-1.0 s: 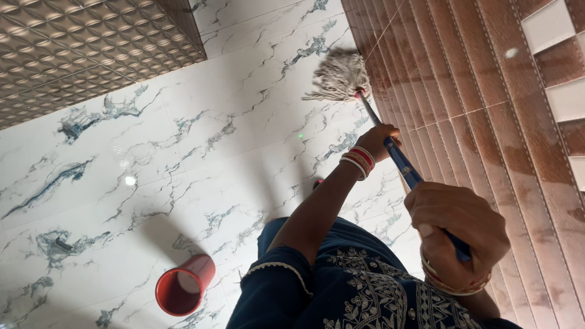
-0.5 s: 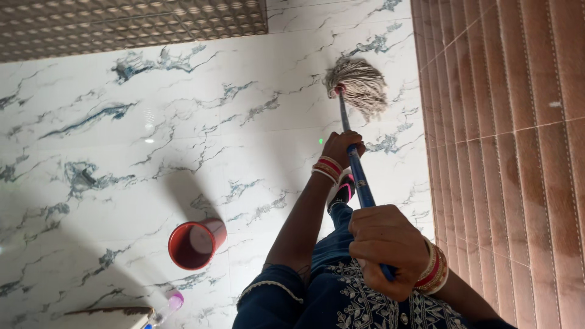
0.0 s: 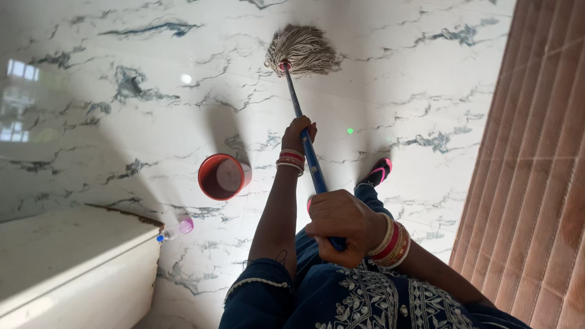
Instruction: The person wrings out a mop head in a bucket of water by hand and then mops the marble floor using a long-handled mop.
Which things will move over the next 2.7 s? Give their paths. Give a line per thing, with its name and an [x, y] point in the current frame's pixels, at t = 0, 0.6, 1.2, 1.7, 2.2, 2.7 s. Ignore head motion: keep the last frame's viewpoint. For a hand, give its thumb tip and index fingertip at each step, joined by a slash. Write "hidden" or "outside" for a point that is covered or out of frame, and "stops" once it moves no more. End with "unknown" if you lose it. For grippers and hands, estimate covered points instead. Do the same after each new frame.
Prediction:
string mop with long blue handle: [296, 105] [259, 96] [256, 128] [230, 166] [227, 190] [246, 177]
left hand: [314, 123]/[309, 127] [273, 91]/[273, 98] [230, 148]/[239, 148] [238, 203]/[221, 213] [229, 187]/[232, 186] [239, 212]/[240, 202]
right hand: [320, 237]/[315, 238] [271, 164]/[250, 131] [269, 91]/[274, 104] [229, 164]/[229, 166] [210, 213]/[221, 220] [215, 131]/[226, 137]

